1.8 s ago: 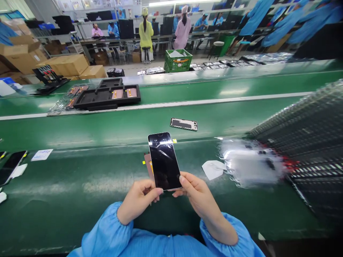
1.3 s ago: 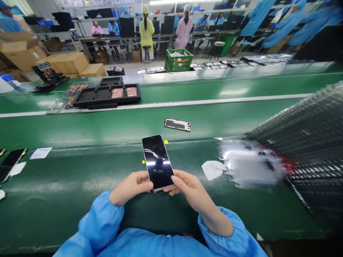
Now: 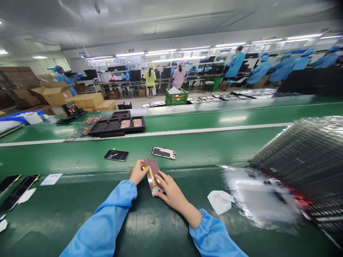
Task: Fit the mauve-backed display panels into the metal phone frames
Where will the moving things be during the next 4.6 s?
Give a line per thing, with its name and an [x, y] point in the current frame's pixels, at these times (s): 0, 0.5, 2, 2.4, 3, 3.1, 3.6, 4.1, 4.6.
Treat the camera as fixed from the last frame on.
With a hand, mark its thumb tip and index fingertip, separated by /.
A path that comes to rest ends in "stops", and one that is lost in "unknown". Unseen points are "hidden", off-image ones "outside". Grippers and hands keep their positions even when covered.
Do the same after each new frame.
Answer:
mauve-backed display panel: [154, 177] [165, 203] [168, 231] [157, 194] [160, 186] [173, 189] [192, 191] stops
metal phone frame: [163, 153] [163, 153] [163, 153] [163, 153] [163, 153] [163, 153] [163, 153] [114, 155] [102, 165]
clear protective film: hidden hidden [169, 230] [212, 247] [258, 187] [267, 186] hidden hidden hidden
left hand: [150, 167]/[146, 164] [162, 185]/[160, 182] [163, 191]/[161, 204] [148, 172]/[150, 177] [150, 168]/[152, 169] [159, 168]/[161, 171] [133, 162]/[136, 149] [113, 154]/[116, 148] [114, 161]/[107, 157]
right hand: [157, 193]/[157, 176] [172, 177]/[169, 177] [167, 218]/[162, 215] [239, 240]/[230, 223] [268, 179]/[282, 175] [228, 176]/[220, 178] [197, 176]/[179, 178] unknown

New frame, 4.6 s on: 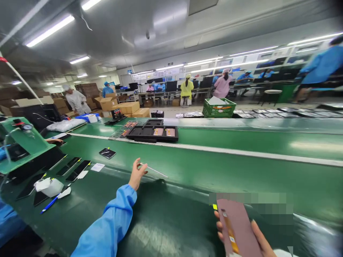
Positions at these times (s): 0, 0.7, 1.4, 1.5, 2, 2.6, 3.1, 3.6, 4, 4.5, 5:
mauve-backed display panel: [238, 232] [223, 223] [212, 241] [213, 242] [214, 243] [215, 243] [215, 244] [213, 243] [196, 226] [209, 206] [211, 205]
metal phone frame: [153, 171] [231, 230] [219, 225] [218, 226] [217, 230] [219, 231] [219, 232] [219, 231] [209, 215] [214, 203] [217, 201]
left hand: [146, 164]/[140, 159] [185, 232]/[189, 198] [201, 249]/[199, 203] [201, 251]/[201, 204] [201, 251]/[201, 205] outside/[203, 206] outside/[203, 208] outside/[200, 205] [175, 193]/[183, 189] [210, 251]/[208, 252] [203, 233]/[197, 249]
right hand: [242, 220]/[223, 214] outside/[224, 219] outside/[207, 225] outside/[206, 225] outside/[206, 226] outside/[208, 227] outside/[209, 229] outside/[207, 227] [230, 246]/[205, 239] [234, 242]/[218, 232] [240, 237]/[218, 231]

